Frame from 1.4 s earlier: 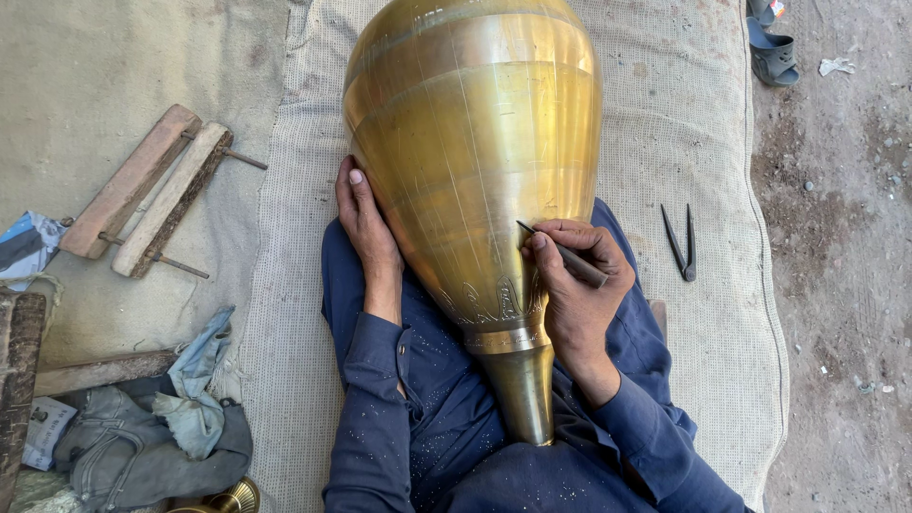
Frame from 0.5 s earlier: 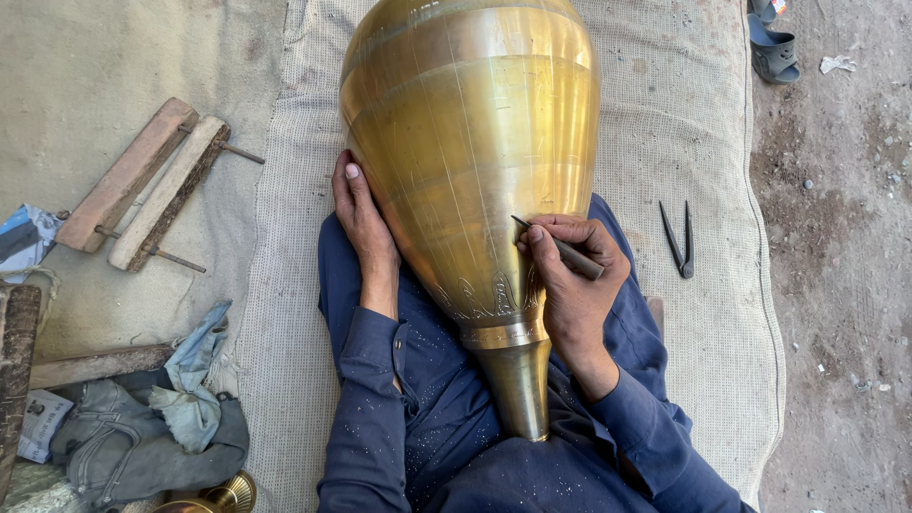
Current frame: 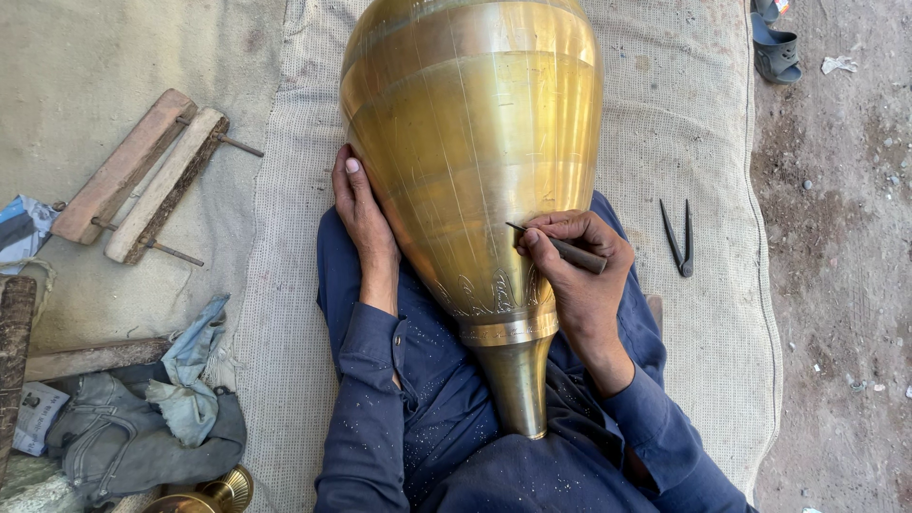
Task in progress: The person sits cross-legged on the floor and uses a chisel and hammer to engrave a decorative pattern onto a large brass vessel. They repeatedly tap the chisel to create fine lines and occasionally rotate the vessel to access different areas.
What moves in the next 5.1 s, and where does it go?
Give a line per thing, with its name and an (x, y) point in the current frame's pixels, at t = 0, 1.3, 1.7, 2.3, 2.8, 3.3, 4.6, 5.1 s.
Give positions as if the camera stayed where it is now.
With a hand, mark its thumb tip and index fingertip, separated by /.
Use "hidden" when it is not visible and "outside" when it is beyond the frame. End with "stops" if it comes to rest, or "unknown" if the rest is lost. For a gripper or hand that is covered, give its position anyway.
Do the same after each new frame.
small metal chisel: (561, 248) (555, 255) (553, 260) (551, 265) (552, 267) (580, 238) (560, 214) (564, 220)
right hand: (533, 235)/(538, 234) (523, 252)/(532, 248) (522, 257)/(529, 254) (520, 269)/(527, 265) (520, 272)/(528, 268) (555, 244)/(564, 228) (530, 224)/(543, 202) (532, 227)/(544, 208)

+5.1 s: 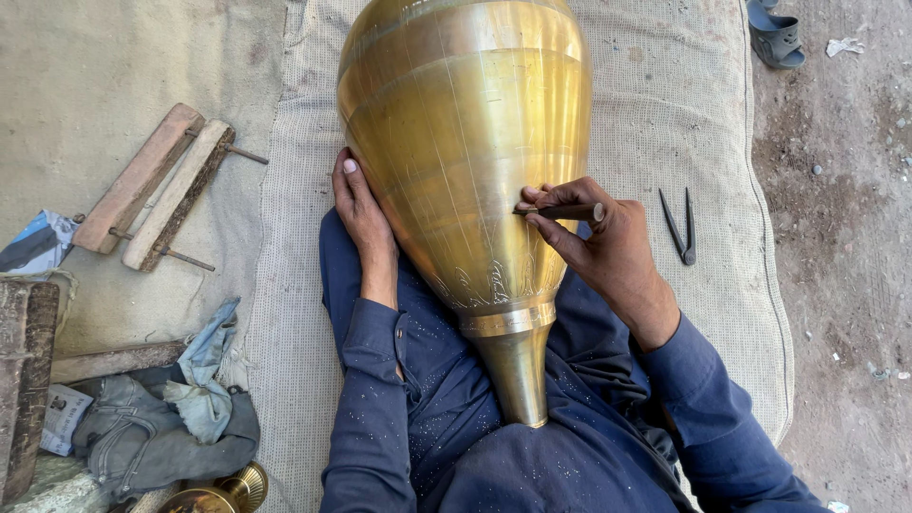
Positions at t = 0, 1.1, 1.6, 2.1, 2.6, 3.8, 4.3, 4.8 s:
small metal chisel: (560, 212) (572, 230) (576, 240) (576, 251) (578, 259) (602, 138) (595, 123) (612, 160)
left hand: (347, 164)/(349, 147) (348, 163)/(350, 146) (348, 164)/(350, 147) (347, 163)/(348, 145) (349, 163)/(350, 145) (342, 160)/(354, 143) (335, 150)/(359, 144) (362, 156)/(357, 138)
right hand: (530, 221)/(540, 201) (545, 235)/(555, 219) (547, 243)/(559, 231) (548, 250)/(560, 241) (549, 258)/(561, 249) (601, 105)/(577, 99) (592, 109)/(582, 96) (612, 146)/(602, 135)

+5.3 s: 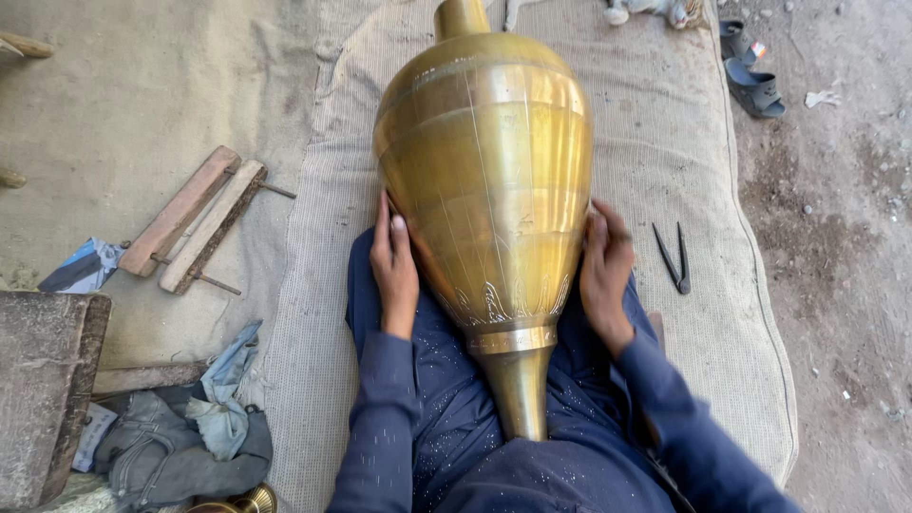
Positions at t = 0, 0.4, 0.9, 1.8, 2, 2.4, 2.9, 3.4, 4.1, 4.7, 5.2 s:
small metal chisel: (594, 215) (537, 406) (451, 230) (519, 196) (522, 197) (527, 195) (526, 196) (523, 200) (514, 205) (508, 214) (504, 217)
dark wooden striking stick: (657, 329) (657, 329) (662, 368) (661, 274) (671, 236) (665, 215) (683, 200) (649, 224) (650, 213) (634, 227) (639, 206)
left hand: (399, 216)/(385, 190) (574, 403)/(565, 377) (467, 239)/(450, 211) (527, 216)/(532, 162) (530, 215)/(534, 161) (535, 216)/(538, 165) (535, 219)/(537, 167) (529, 219)/(531, 168) (525, 224)/(525, 174) (519, 232)/(516, 184) (518, 236)/(510, 183)
right hand: (599, 219)/(592, 203) (554, 405)/(564, 393) (658, 402)/(668, 386) (668, 308)/(689, 248) (663, 277)/(690, 203) (670, 262)/(675, 186) (683, 254)/(709, 165) (669, 278)/(658, 203) (668, 263)/(682, 182) (659, 280)/(655, 202) (656, 262)/(666, 177)

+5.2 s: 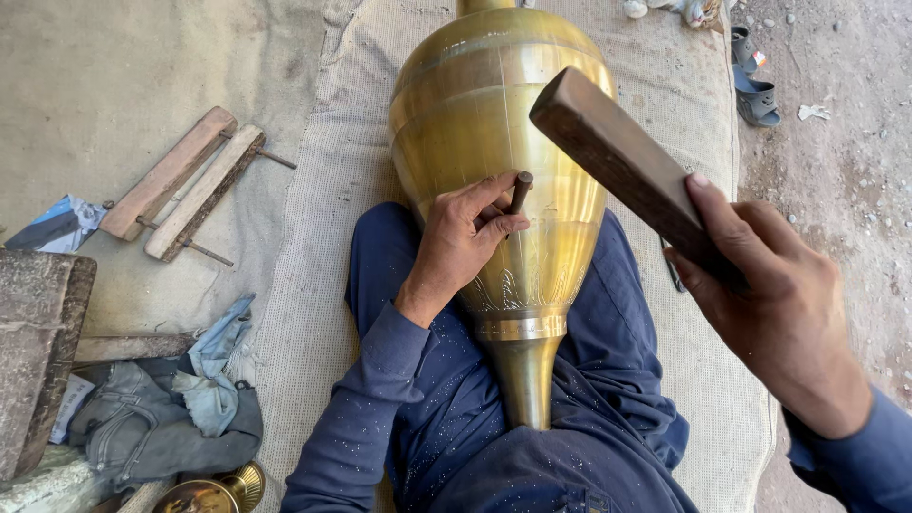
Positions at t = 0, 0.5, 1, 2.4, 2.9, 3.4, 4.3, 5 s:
small metal chisel: (516, 204) (514, 209) (511, 210) (503, 233) (495, 246) (461, 233) (486, 203) (484, 193)
dark wooden striking stick: (670, 200) (681, 243) (666, 218) (678, 255) (668, 249) (670, 228) (661, 171) (664, 186)
left hand: (529, 223)/(526, 169) (523, 227)/(518, 176) (522, 228)/(515, 181) (515, 238)/(500, 221) (514, 245)/(501, 240) (481, 235)/(461, 215) (505, 194)/(487, 195) (511, 195)/(495, 187)
right hand: (673, 258)/(694, 172) (688, 297)/(670, 226) (673, 271)/(678, 182) (664, 295)/(627, 234) (662, 294)/(627, 230) (679, 278)/(665, 197) (653, 205)/(572, 152) (652, 221)/(594, 154)

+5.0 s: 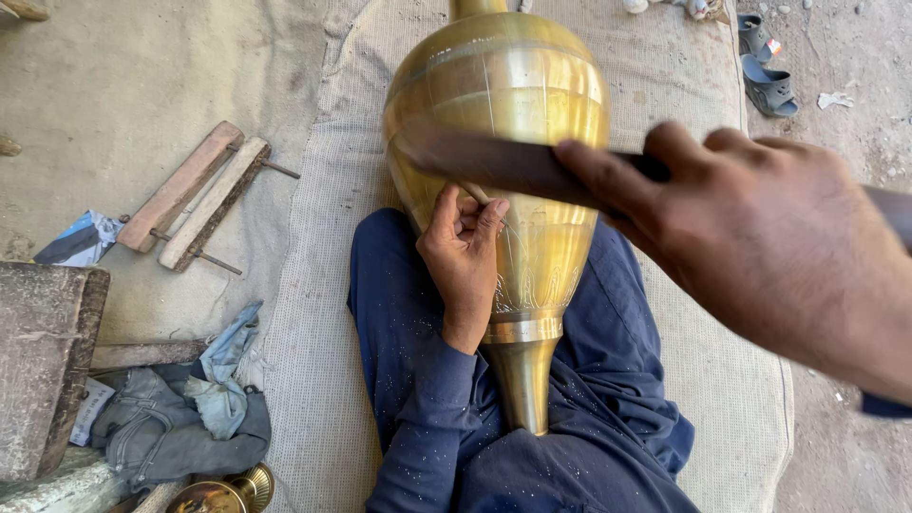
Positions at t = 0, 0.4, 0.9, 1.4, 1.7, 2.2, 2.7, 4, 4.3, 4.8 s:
small metal chisel: (480, 197) (482, 198) (493, 210) (496, 208) (501, 214) (506, 219) (508, 215) (515, 222) (519, 227) (521, 235)
dark wooden striking stick: (656, 185) (660, 185) (675, 198) (667, 192) (679, 210) (680, 213) (671, 208) (689, 227) (691, 248) (696, 254)
left hand: (507, 198)/(492, 191) (508, 202)/(492, 193) (511, 208)/(496, 209) (516, 212)/(492, 181) (519, 214)/(495, 183) (524, 222)/(497, 179) (527, 227)/(506, 194) (532, 233)/(512, 188) (534, 235)/(517, 192) (538, 242)/(524, 200)
right hand: (645, 221)/(584, 155) (631, 218)/(581, 148) (648, 243)/(603, 175) (633, 243)/(612, 153) (672, 274)/(640, 195) (663, 267)/(625, 180) (671, 270)/(659, 179) (683, 284)/(682, 188) (684, 305)/(675, 226) (687, 313)/(677, 229)

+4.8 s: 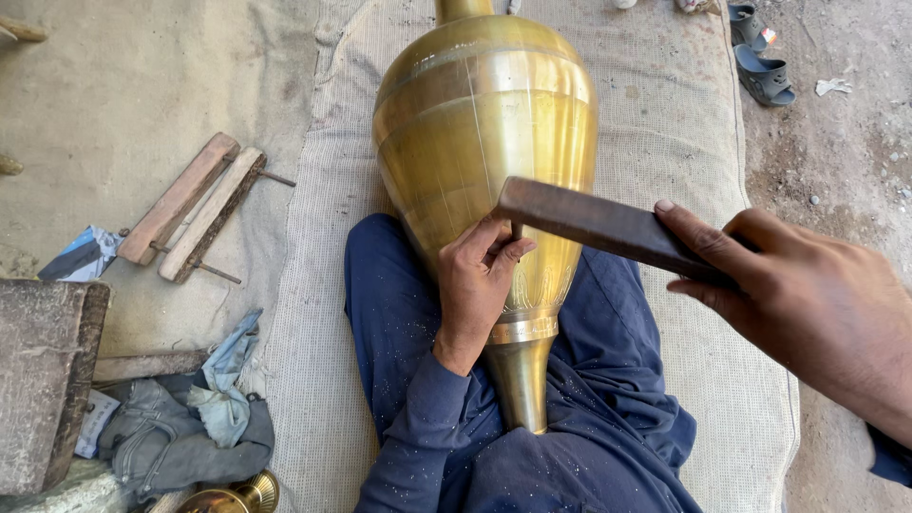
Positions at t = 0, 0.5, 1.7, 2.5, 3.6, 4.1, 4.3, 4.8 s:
small metal chisel: (516, 234) (520, 237) (464, 224) (475, 208) (481, 207) (491, 215) stops
dark wooden striking stick: (691, 247) (694, 246) (682, 240) (675, 176) (668, 177) (689, 198) stops
left hand: (533, 240)/(517, 199) (535, 246)/(521, 205) (485, 224)/(451, 200) (492, 209)/(475, 197) (502, 212)/(472, 178) (507, 216)/(476, 176) (511, 218)/(480, 176) (513, 221)/(486, 181)
right hand: (684, 306)/(672, 222) (690, 300)/(682, 208) (656, 259)/(643, 195) (668, 195)/(562, 146) (634, 211)/(583, 146) (656, 228)/(603, 158) (653, 234)/(606, 169) (653, 233)/(608, 165)

